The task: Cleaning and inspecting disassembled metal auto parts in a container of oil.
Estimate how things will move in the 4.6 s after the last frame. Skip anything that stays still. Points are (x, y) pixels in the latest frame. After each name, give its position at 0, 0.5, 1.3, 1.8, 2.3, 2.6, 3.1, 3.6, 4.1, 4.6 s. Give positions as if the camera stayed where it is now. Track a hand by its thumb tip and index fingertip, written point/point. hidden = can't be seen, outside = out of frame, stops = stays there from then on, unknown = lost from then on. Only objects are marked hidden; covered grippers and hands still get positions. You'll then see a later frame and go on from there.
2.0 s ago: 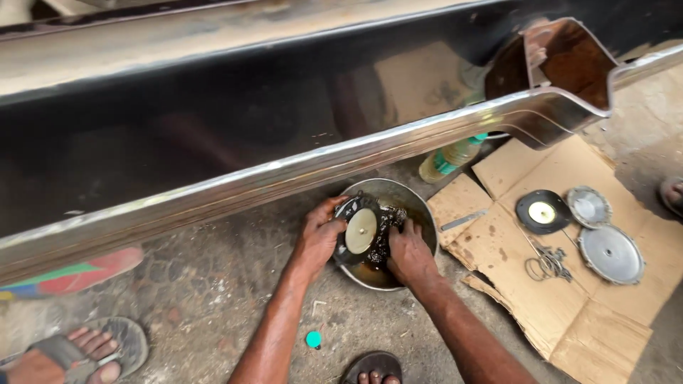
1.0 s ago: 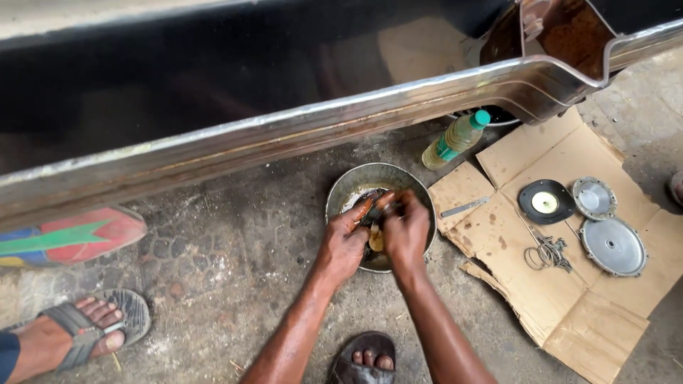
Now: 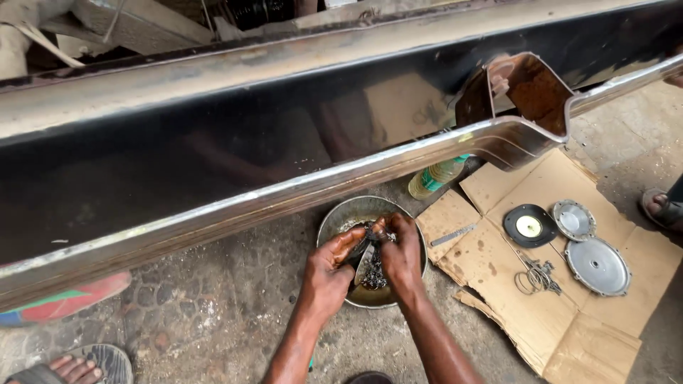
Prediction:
black rubber diaphragm assembly with metal disc: (363, 254) (364, 256) (330, 244) (350, 249) (356, 250) (357, 234) (344, 234) (346, 244) (363, 232) (373, 237)
small dark oily cleaning rag: (387, 235) (387, 230) (372, 248) (374, 251) (376, 249) (365, 268) (374, 249) (377, 261) (389, 238) (391, 245)
left hand: (348, 271)/(360, 230) (347, 263)/(358, 221) (308, 236)/(310, 220) (342, 252)/(340, 226) (345, 251)/(347, 218) (344, 241)/(338, 205) (327, 237)/(321, 203) (332, 249)/(329, 225) (355, 235)/(356, 215) (370, 244)/(369, 228)
right hand: (374, 225)/(377, 221) (373, 231)/(377, 219) (380, 277)/(369, 252) (358, 245)/(359, 237) (363, 244)/(364, 237) (363, 255)/(362, 252) (381, 266)/(380, 247) (387, 272)/(377, 262) (376, 248)/(382, 223) (361, 264)/(385, 223)

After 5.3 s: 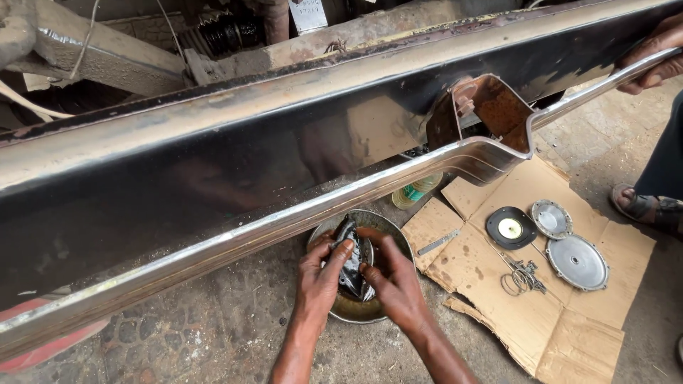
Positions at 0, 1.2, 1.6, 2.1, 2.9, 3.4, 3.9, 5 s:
black rubber diaphragm assembly with metal disc: (351, 259) (344, 269) (350, 273) (348, 274) (349, 261) (357, 261) (351, 269) (353, 269)
small dark oily cleaning rag: (367, 267) (371, 267) (379, 269) (376, 266) (381, 263) (382, 255) (378, 252) (372, 249)
left hand: (348, 248)/(351, 251) (351, 255)/(348, 262) (352, 254)/(350, 265) (352, 262)/(352, 272) (380, 286)/(344, 262) (358, 290)/(348, 255) (335, 270)/(339, 276) (347, 268)/(350, 261)
right hand: (366, 277)/(361, 234) (361, 273)/(363, 252) (369, 281)/(367, 257) (367, 275)/(364, 259) (372, 268)/(372, 254) (380, 262)/(376, 247) (368, 255)/(368, 252) (368, 247)/(367, 243)

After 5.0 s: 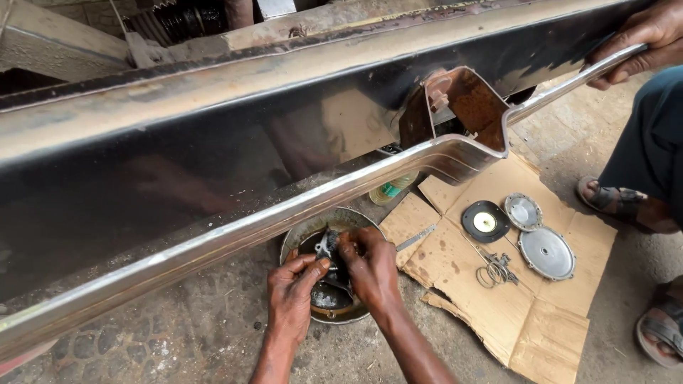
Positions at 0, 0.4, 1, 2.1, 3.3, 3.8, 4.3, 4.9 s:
black rubber diaphragm assembly with metal disc: (331, 267) (318, 267) (329, 262) (328, 262) (342, 249) (326, 258) (327, 260) (344, 264)
small dark oily cleaning rag: (350, 246) (344, 259) (348, 254) (357, 245) (364, 239) (359, 258) (357, 245) (363, 240)
left hand: (325, 266)/(328, 259) (308, 255)/(309, 250) (356, 293)/(321, 256) (317, 263)/(318, 263) (355, 283)/(346, 254) (322, 261)/(325, 265) (350, 280)/(334, 273) (339, 273)/(336, 280)
right hand: (345, 244)/(345, 240) (332, 252)/(330, 251) (352, 257)/(351, 257) (347, 253)/(353, 235) (356, 245)/(357, 239) (348, 269)/(351, 242) (350, 251)/(356, 242) (357, 253)/(356, 244)

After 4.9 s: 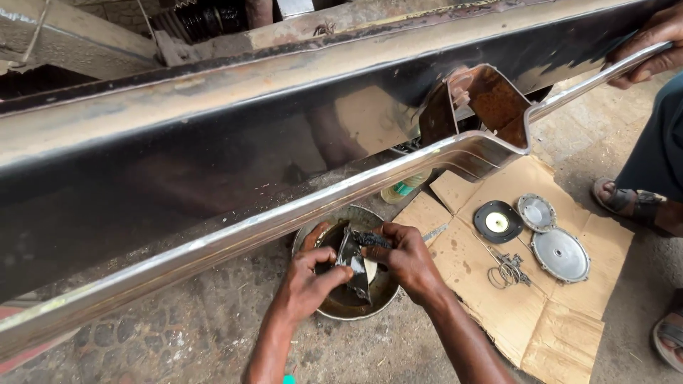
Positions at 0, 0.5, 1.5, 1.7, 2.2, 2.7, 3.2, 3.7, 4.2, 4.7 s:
black rubber diaphragm assembly with metal disc: (352, 263) (332, 257) (331, 263) (333, 255) (329, 255) (335, 261) (327, 258) (334, 253) (341, 253) (348, 261)
small dark oily cleaning rag: (371, 240) (364, 243) (363, 254) (359, 249) (350, 264) (353, 246) (339, 276) (368, 254) (371, 247) (370, 240)
left hand: (347, 273)/(344, 280) (329, 260)/(331, 261) (329, 263)/(332, 268) (335, 254)/(344, 252) (329, 248)/(333, 261) (334, 247)/(347, 254) (314, 245)/(326, 246) (364, 279)/(328, 253) (346, 282)/(340, 277) (348, 284)/(345, 272)
right hand: (365, 253)/(364, 243) (356, 249)/(359, 244) (355, 259)/(351, 249) (354, 253)/(350, 240) (357, 265)/(346, 262) (349, 242)/(358, 244) (337, 267)/(341, 269) (353, 251)/(357, 254) (357, 250)/(359, 256) (359, 250)/(361, 254)

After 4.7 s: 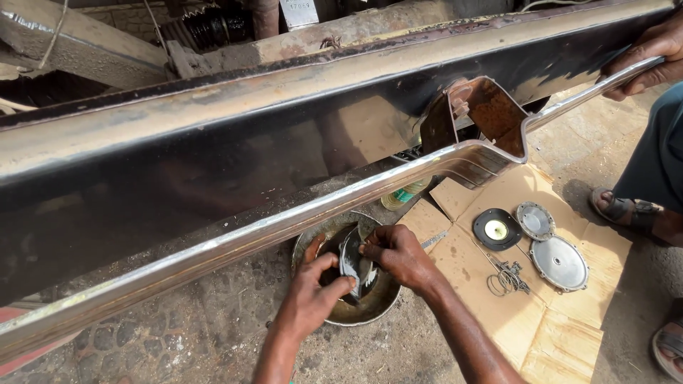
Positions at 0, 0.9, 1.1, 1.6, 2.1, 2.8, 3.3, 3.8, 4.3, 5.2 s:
black rubber diaphragm assembly with metal disc: (353, 261) (351, 265) (353, 258) (339, 263) (332, 251) (332, 258) (332, 259) (340, 259) (355, 245) (353, 261)
small dark oily cleaning rag: (375, 241) (375, 240) (381, 224) (368, 250) (348, 281) (346, 265) (356, 246) (361, 250) (369, 236) (373, 238)
left hand: (352, 284)/(349, 273) (341, 268)/(342, 279) (340, 256)/(343, 267) (338, 255)/(343, 275) (325, 248)/(328, 266) (329, 251)/(330, 265) (329, 258)/(330, 263) (364, 291)/(343, 265) (353, 262)/(352, 269) (351, 250)/(355, 264)
right hand: (364, 251)/(366, 255) (367, 249)/(366, 255) (387, 228)/(380, 224) (357, 249)/(363, 245) (338, 277)/(341, 269) (352, 275)/(350, 262) (353, 247)/(362, 241) (357, 247)/(361, 248) (372, 235)/(372, 244) (379, 248)/(363, 246)

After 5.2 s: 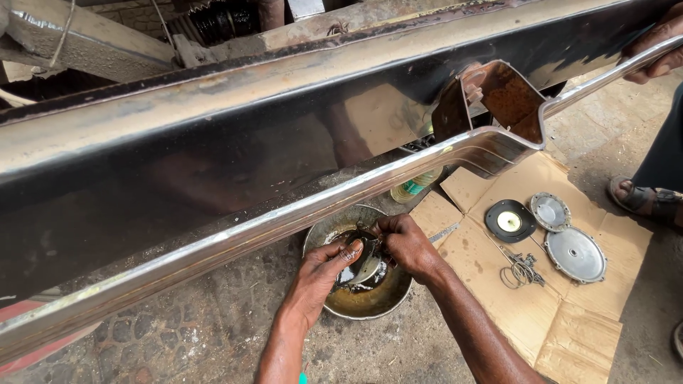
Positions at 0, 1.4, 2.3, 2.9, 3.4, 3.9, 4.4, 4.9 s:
black rubber diaphragm assembly with metal disc: (360, 259) (339, 255) (341, 252) (336, 246) (341, 243) (348, 246) (349, 245) (337, 255)
small dark oily cleaning rag: (379, 236) (366, 266) (365, 266) (366, 268) (367, 260) (371, 277) (371, 280) (366, 268)
left hand: (357, 249)/(362, 263) (329, 247)/(344, 271) (322, 244)/(339, 261) (335, 241)/(340, 253) (345, 246)/(349, 259) (352, 252)/(355, 262) (353, 255)/(358, 262) (331, 252)/(341, 263)
right hand: (386, 246)/(369, 244) (360, 262)/(361, 261) (362, 256)/(361, 252) (373, 258)/(368, 256) (364, 259)/(362, 255) (370, 258)/(366, 259) (372, 259)/(368, 255) (377, 281)/(371, 263)

